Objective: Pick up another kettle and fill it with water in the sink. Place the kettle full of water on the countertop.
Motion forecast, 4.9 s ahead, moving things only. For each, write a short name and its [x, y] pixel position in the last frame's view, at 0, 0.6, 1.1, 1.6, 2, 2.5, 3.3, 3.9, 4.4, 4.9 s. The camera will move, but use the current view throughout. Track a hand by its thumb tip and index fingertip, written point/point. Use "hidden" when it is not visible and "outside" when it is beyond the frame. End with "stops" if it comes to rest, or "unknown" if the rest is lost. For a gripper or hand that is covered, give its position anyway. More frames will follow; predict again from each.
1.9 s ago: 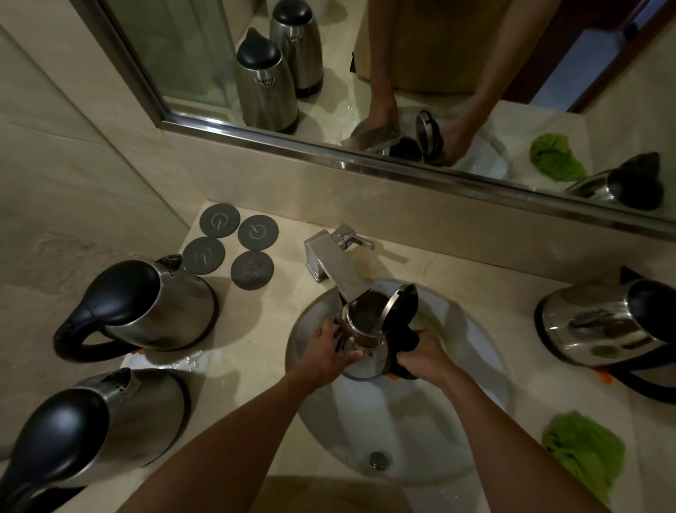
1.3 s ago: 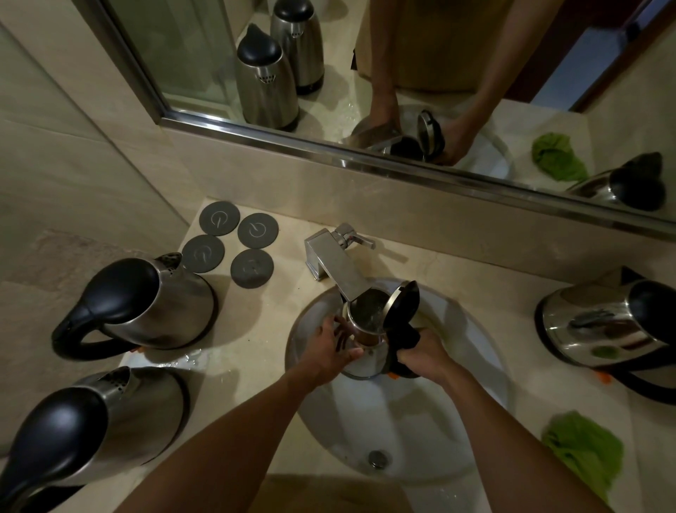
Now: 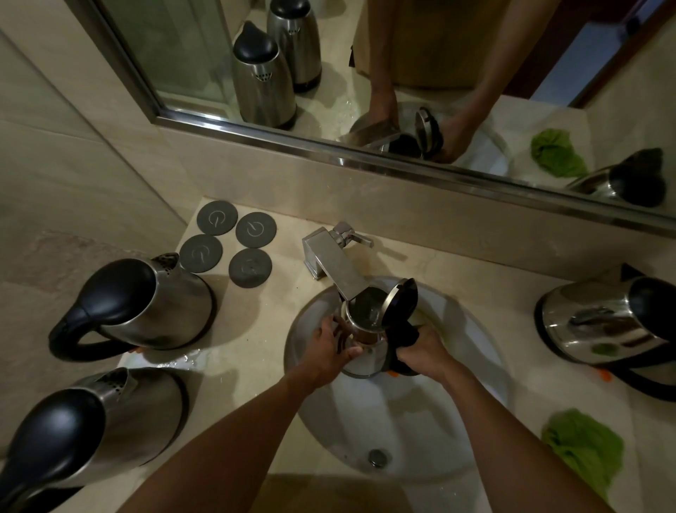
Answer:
polished steel kettle with black lid: [372, 331] [374, 340] [413, 359] [465, 329] [510, 295] [511, 287] [515, 282] [526, 283] stops
brushed steel kettle with black lid: [143, 305] [143, 305] [143, 305] [143, 305] [143, 305] [143, 305] [143, 305] [143, 305] [143, 305] [180, 287]
left hand: [360, 349]/[338, 313] [384, 346]/[381, 303] [425, 369]/[418, 315] [495, 346]/[485, 283] [559, 311]/[542, 243] [551, 301]/[540, 237] [502, 301]/[503, 252] [428, 298]/[421, 288] [217, 305]/[216, 301] [107, 299]/[88, 291]
right hand: [393, 355]/[393, 344] [403, 372]/[401, 363] [443, 397]/[445, 387] [512, 379]/[526, 375] [564, 345]/[575, 344] [561, 332]/[566, 325] [544, 280]/[582, 237] [478, 288]/[477, 284] [249, 317]/[253, 316] [96, 345]/[103, 356]

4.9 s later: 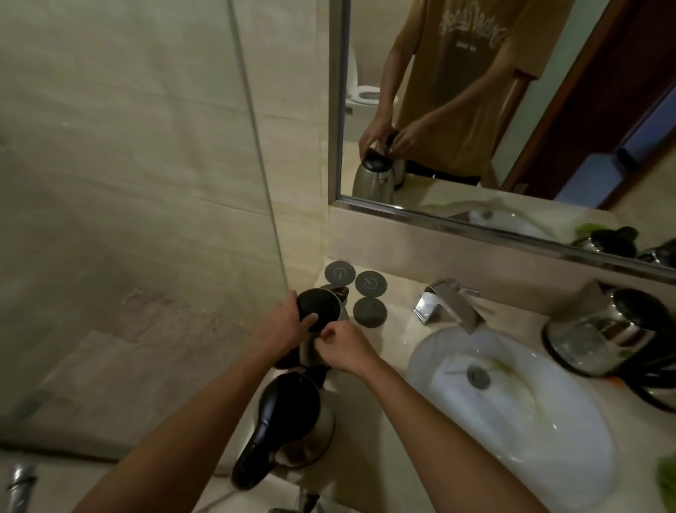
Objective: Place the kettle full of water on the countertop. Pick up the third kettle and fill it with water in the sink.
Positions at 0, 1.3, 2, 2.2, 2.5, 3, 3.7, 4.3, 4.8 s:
brushed steel kettle with black lid: [318, 323] [380, 344] [402, 372] [423, 381] [456, 397] [450, 403] [446, 396] stops
left hand: [313, 313]/[297, 308] [390, 340]/[365, 319] [446, 345]/[432, 326] [482, 356]/[467, 329] [518, 389]/[488, 344] [491, 388]/[475, 373] [478, 364]/[471, 360] [472, 367]/[454, 363] [470, 374]/[454, 371]
right hand: [317, 341]/[321, 350] [409, 365]/[398, 371] [428, 375]/[429, 383] [457, 385]/[458, 393] [508, 398]/[516, 412] [506, 408]/[513, 412] [500, 397]/[504, 396] [500, 394]/[501, 391] [500, 395]/[503, 390]

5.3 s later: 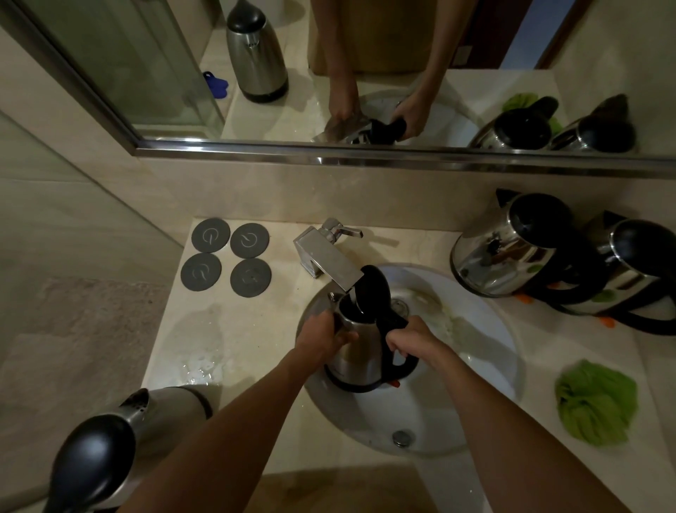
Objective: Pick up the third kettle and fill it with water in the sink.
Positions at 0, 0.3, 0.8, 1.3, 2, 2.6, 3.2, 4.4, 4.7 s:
brushed steel kettle with black lid: [361, 340] [361, 339] [362, 339] [362, 335] [363, 327] [364, 319] stops
left hand: [356, 333]/[342, 330] [355, 333]/[340, 328] [357, 330]/[348, 325] [359, 326]/[345, 320] [357, 323]/[348, 317] [360, 320]/[344, 302] stops
right hand: [393, 347]/[395, 339] [392, 349]/[396, 341] [396, 349]/[397, 342] [397, 345]/[400, 342] [391, 338]/[397, 334] [392, 335]/[396, 327] stops

